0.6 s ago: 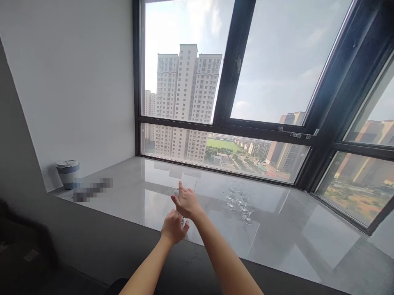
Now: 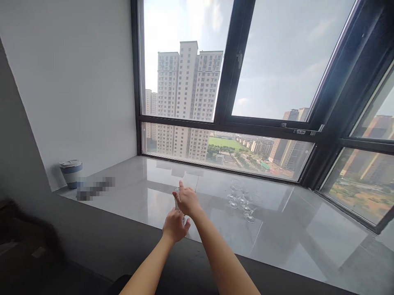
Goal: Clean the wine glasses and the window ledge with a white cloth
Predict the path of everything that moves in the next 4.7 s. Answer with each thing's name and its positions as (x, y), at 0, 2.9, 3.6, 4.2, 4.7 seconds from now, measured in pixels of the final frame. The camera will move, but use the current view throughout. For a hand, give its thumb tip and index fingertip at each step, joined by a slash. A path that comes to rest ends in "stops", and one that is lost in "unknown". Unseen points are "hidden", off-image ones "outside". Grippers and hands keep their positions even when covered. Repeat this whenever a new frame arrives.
white cloth: (177, 197) (194, 211) (197, 206) (201, 209) (201, 208)
clear wine glass: (180, 203) (189, 208) (206, 192) (234, 200) (235, 200)
left hand: (187, 219)/(187, 216) (187, 200)/(189, 198) (199, 214)/(206, 205) (205, 230)/(207, 218) (205, 230)/(207, 218)

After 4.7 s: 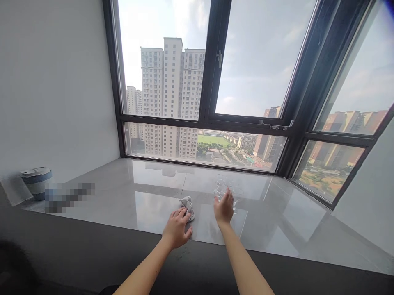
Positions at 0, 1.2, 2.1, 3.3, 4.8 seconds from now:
white cloth: (187, 206) (227, 217) stops
clear wine glass: (219, 195) (219, 197) (219, 197) (163, 178) (164, 175)
left hand: (191, 228)/(193, 216) (182, 222)/(186, 217) (205, 209)/(204, 207) (167, 184)/(164, 182) (226, 188)/(217, 180)
right hand: (218, 196)/(227, 188) (234, 226)/(233, 212) (228, 220)/(233, 212) (229, 222)/(232, 213) (229, 223)/(232, 213)

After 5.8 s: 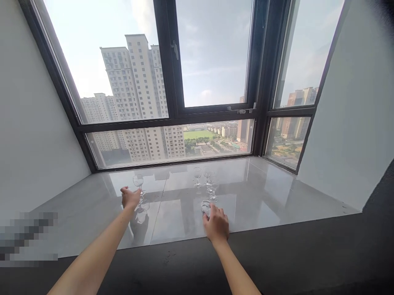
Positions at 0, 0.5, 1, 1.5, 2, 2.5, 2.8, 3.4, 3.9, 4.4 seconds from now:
clear wine glass: (198, 175) (198, 175) (196, 175) (193, 180) (140, 196) (126, 201) (125, 199) (125, 198) (124, 198) (124, 194)
left hand: (140, 188)/(128, 187) (151, 181)/(138, 176) (201, 173)/(187, 166) (197, 179)/(190, 174) (148, 196)/(139, 193) (135, 195)/(123, 194) (134, 194)/(122, 193) (134, 193)/(121, 192) (133, 193)/(120, 192) (136, 196)/(117, 191)

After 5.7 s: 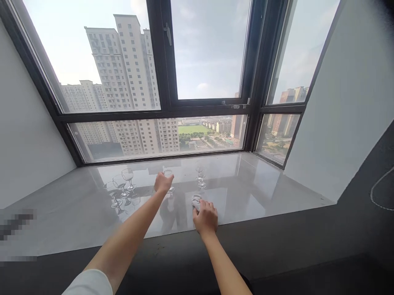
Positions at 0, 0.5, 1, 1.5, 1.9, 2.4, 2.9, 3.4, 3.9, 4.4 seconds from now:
clear wine glass: (167, 177) (140, 178) (137, 178) (137, 179) (137, 179) (136, 178) stops
clear wine glass: (201, 177) (201, 177) (201, 177) (201, 177) (201, 177) (201, 177) (201, 177) (201, 177) (199, 177) (189, 176)
left hand: (173, 175)/(165, 174) (146, 174)/(135, 174) (143, 173)/(133, 174) (143, 176)/(132, 176) (143, 177)/(131, 176) (143, 176)/(129, 174) (150, 174)/(139, 165) (189, 170)/(182, 163) (208, 172)/(196, 169) (194, 172)/(187, 170)
right hand: (197, 208)/(199, 203) (198, 208)/(204, 192) (199, 209)/(202, 201) (199, 208)/(204, 195) (198, 208)/(203, 191) (198, 208)/(204, 191) stops

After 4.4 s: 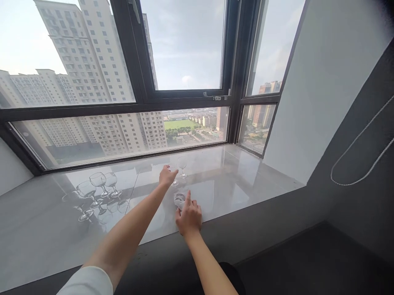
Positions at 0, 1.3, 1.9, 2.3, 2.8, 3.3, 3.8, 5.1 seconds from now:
clear wine glass: (172, 175) (108, 190) (107, 189) (105, 191) stops
clear wine glass: (183, 167) (183, 167) (183, 167) (183, 167) (183, 167) (182, 166) (172, 175) (96, 206)
left hand: (177, 170)/(170, 168) (115, 185)/(101, 187) (115, 184)/(100, 186) (120, 183)/(96, 186) (153, 171)/(142, 163) (188, 163)/(175, 156) (177, 170)/(170, 167) (108, 212)/(107, 215)

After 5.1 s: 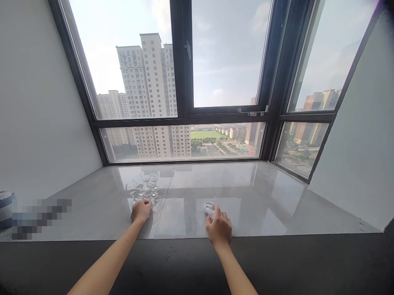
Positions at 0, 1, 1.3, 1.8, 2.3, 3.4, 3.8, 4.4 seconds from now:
white cloth: (209, 210) (209, 210) (209, 210) (208, 210) (203, 218) (182, 227) stops
clear wine glass: (144, 195) (141, 195) (141, 194) (142, 196) (162, 201) stops
left hand: (151, 202)/(149, 205) (151, 202)/(146, 202) (150, 201)/(146, 202) (151, 206)/(150, 209) (166, 212)/(164, 216) stops
right hand: (212, 215)/(216, 206) (212, 216)/(216, 206) (212, 215)/(216, 206) (212, 216)/(217, 202) (206, 219)/(207, 205) (184, 226)/(185, 211) stops

